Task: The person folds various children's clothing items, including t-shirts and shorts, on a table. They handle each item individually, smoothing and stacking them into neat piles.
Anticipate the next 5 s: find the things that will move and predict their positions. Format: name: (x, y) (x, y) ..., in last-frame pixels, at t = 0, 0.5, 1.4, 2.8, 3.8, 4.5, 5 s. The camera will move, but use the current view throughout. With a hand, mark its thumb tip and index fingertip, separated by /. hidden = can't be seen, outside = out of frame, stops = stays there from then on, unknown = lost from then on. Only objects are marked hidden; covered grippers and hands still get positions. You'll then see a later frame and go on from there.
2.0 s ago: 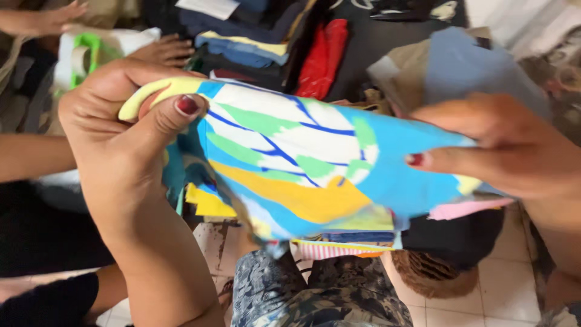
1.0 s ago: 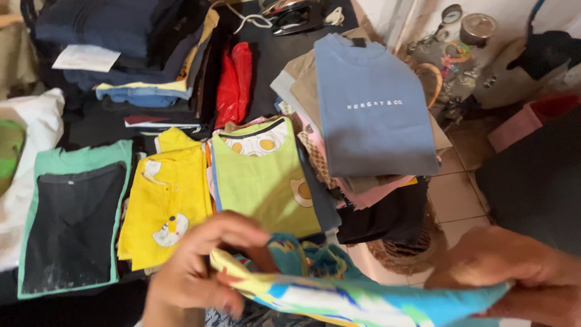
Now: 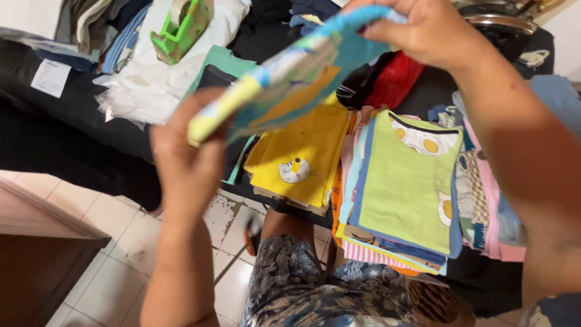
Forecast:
turquoise tropical print garment: (295, 77) (309, 147) (290, 143) (303, 135) (299, 151) (309, 141) (313, 142)
left hand: (220, 131)/(226, 108) (337, 205)/(343, 182) (282, 173)/(273, 157) (308, 185)/(303, 170) (260, 186)/(232, 172) (295, 160)/(282, 144) (283, 166)/(271, 152)
right hand: (370, 40)/(353, 25) (388, 123)/(367, 130) (321, 109)/(307, 107) (361, 273)/(353, 269) (320, 254)/(308, 240) (281, 207)/(302, 173) (292, 211)/(292, 179)

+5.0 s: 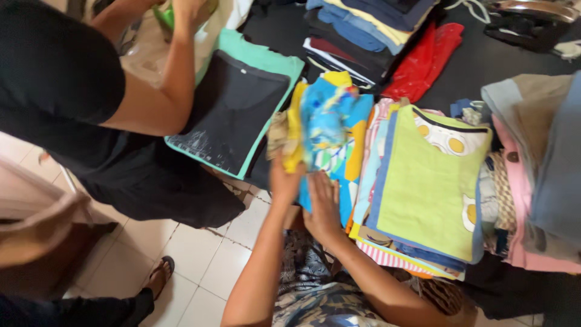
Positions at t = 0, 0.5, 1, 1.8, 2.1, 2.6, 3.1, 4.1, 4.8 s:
lime green fried-egg shirt: (432, 182) (432, 182) (432, 182) (432, 182) (432, 182) (432, 182) (432, 182) (432, 182) (447, 166)
left hand: (301, 161)/(288, 146) (341, 167)/(339, 146) (325, 97)/(313, 73) (337, 122)/(325, 97) (344, 130)/(335, 110) (344, 129)/(336, 109) (336, 187)/(331, 164) (356, 226)/(357, 210) (360, 214)/(358, 211)
right hand: (309, 208)/(310, 175) (298, 242)/(297, 209) (371, 267)/(360, 237) (410, 187)/(423, 161) (410, 187)/(422, 162) (412, 189)/(426, 164) (412, 192)/(425, 169) (376, 219)/(386, 188) (480, 216)/(472, 198)

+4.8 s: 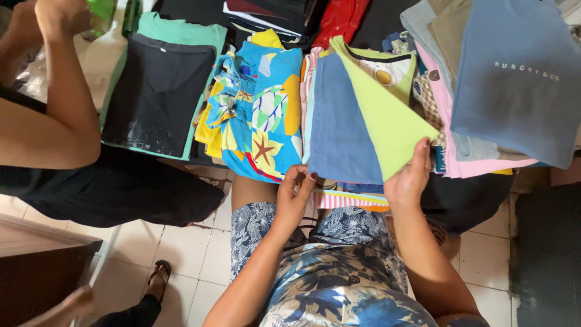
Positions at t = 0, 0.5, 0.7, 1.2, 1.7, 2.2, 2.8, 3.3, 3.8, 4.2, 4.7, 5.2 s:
lime green fried-egg shirt: (386, 107) (367, 114) (370, 120) (358, 147) (355, 157) (413, 230) (556, 72) (537, 85) (516, 83) stops
left hand: (314, 176)/(312, 174) (334, 189)/(323, 157) (326, 181)/(317, 152) (323, 187)/(313, 156) (331, 193)/(324, 158) (384, 234)/(378, 178) (507, 103)/(503, 65) (476, 120)/(472, 90) (430, 140)/(407, 83) (358, 133)/(339, 96) (340, 140)/(330, 112) (321, 160)/(310, 138)
right hand: (424, 147)/(414, 132) (347, 173)/(343, 150) (348, 172)/(340, 150) (367, 205)/(367, 180) (394, 189)/(406, 169) (461, 221)/(436, 178) (577, 106)/outside (556, 139)/(563, 121) (540, 158)/(569, 135) (390, 148)/(406, 120) (351, 150)/(357, 122) (337, 190)/(348, 142)

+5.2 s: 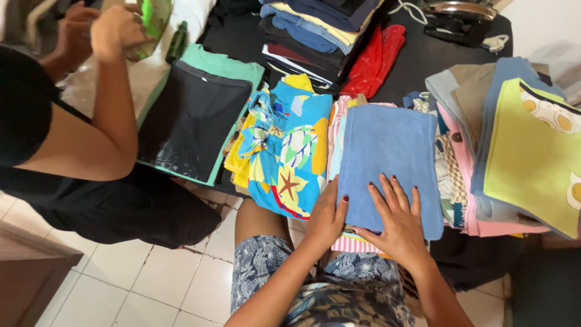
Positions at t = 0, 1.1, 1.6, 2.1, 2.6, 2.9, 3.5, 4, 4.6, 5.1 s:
folded plain blue shorts: (390, 168) (406, 155) (373, 188) (381, 197) (311, 186) (287, 145) (294, 150) (286, 150) stops
left hand: (345, 198)/(335, 176) (339, 198)/(345, 183) (334, 199)/(338, 189) (357, 213)/(350, 169) (245, 181)/(254, 157) (249, 145)/(246, 124) (254, 149)/(239, 124) (292, 141)/(282, 118) (291, 142)/(281, 118) (298, 193)/(283, 167)
right hand: (357, 229)/(372, 185) (429, 195)/(420, 184) (412, 224)/(424, 200) (430, 236)/(442, 214) (376, 191)/(373, 149) (317, 159)/(332, 120) (321, 166)/(328, 125) (293, 178)/(300, 134) (293, 178)/(301, 134) (321, 222)/(311, 188)

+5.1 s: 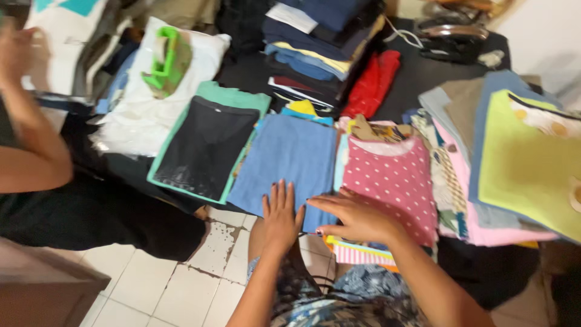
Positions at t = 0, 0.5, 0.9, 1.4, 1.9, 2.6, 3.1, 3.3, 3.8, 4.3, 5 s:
pink polka-dot top bundled with cartoon shirt: (390, 186) (390, 186) (390, 186) (390, 186) (390, 186) (400, 180) (387, 184) (387, 184) (390, 177) (383, 184) (393, 166)
left hand: (303, 209)/(288, 186) (317, 275)/(298, 241) (323, 269)/(308, 237) (352, 243)/(350, 214) (346, 249)/(349, 221) (354, 250)/(349, 219) (350, 231)/(353, 220) (351, 231)/(353, 221) (351, 229)/(355, 220) (351, 233)/(353, 226) (359, 234)/(361, 218)
right hand: (323, 234)/(313, 203) (348, 243)/(355, 211) (349, 245)/(357, 213) (386, 263)/(383, 220) (354, 253)/(360, 210) (447, 209)/(435, 198) (370, 232)/(371, 209) (368, 232)/(368, 205) (417, 202)/(412, 194) (363, 242)/(361, 209) (410, 192)/(410, 182)

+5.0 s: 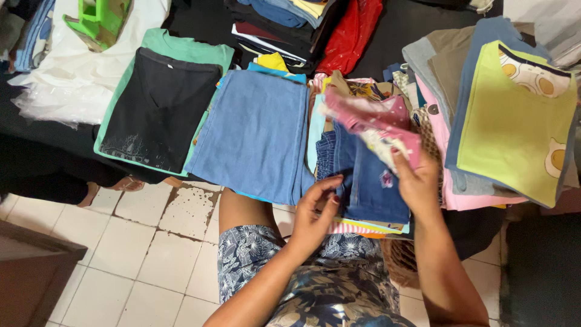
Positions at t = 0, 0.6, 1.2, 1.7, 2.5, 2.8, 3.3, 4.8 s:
pink polka-dot top bundled with cartoon shirt: (377, 125) (420, 130) (347, 180) (343, 187) (343, 188) (342, 189) (301, 196) (570, 131)
left hand: (338, 202)/(341, 184) (367, 233)/(361, 197) (308, 187)/(324, 177) (316, 197)/(317, 180) (291, 188)/(300, 171) (298, 196)/(299, 169) (257, 209)/(252, 178) (474, 132)/(474, 83)
right hand: (394, 153)/(395, 142) (442, 132)/(450, 122) (342, 232)/(322, 209) (384, 213)/(384, 189) (382, 197)/(394, 172) (379, 203)/(391, 170) (343, 204)/(347, 166) outside

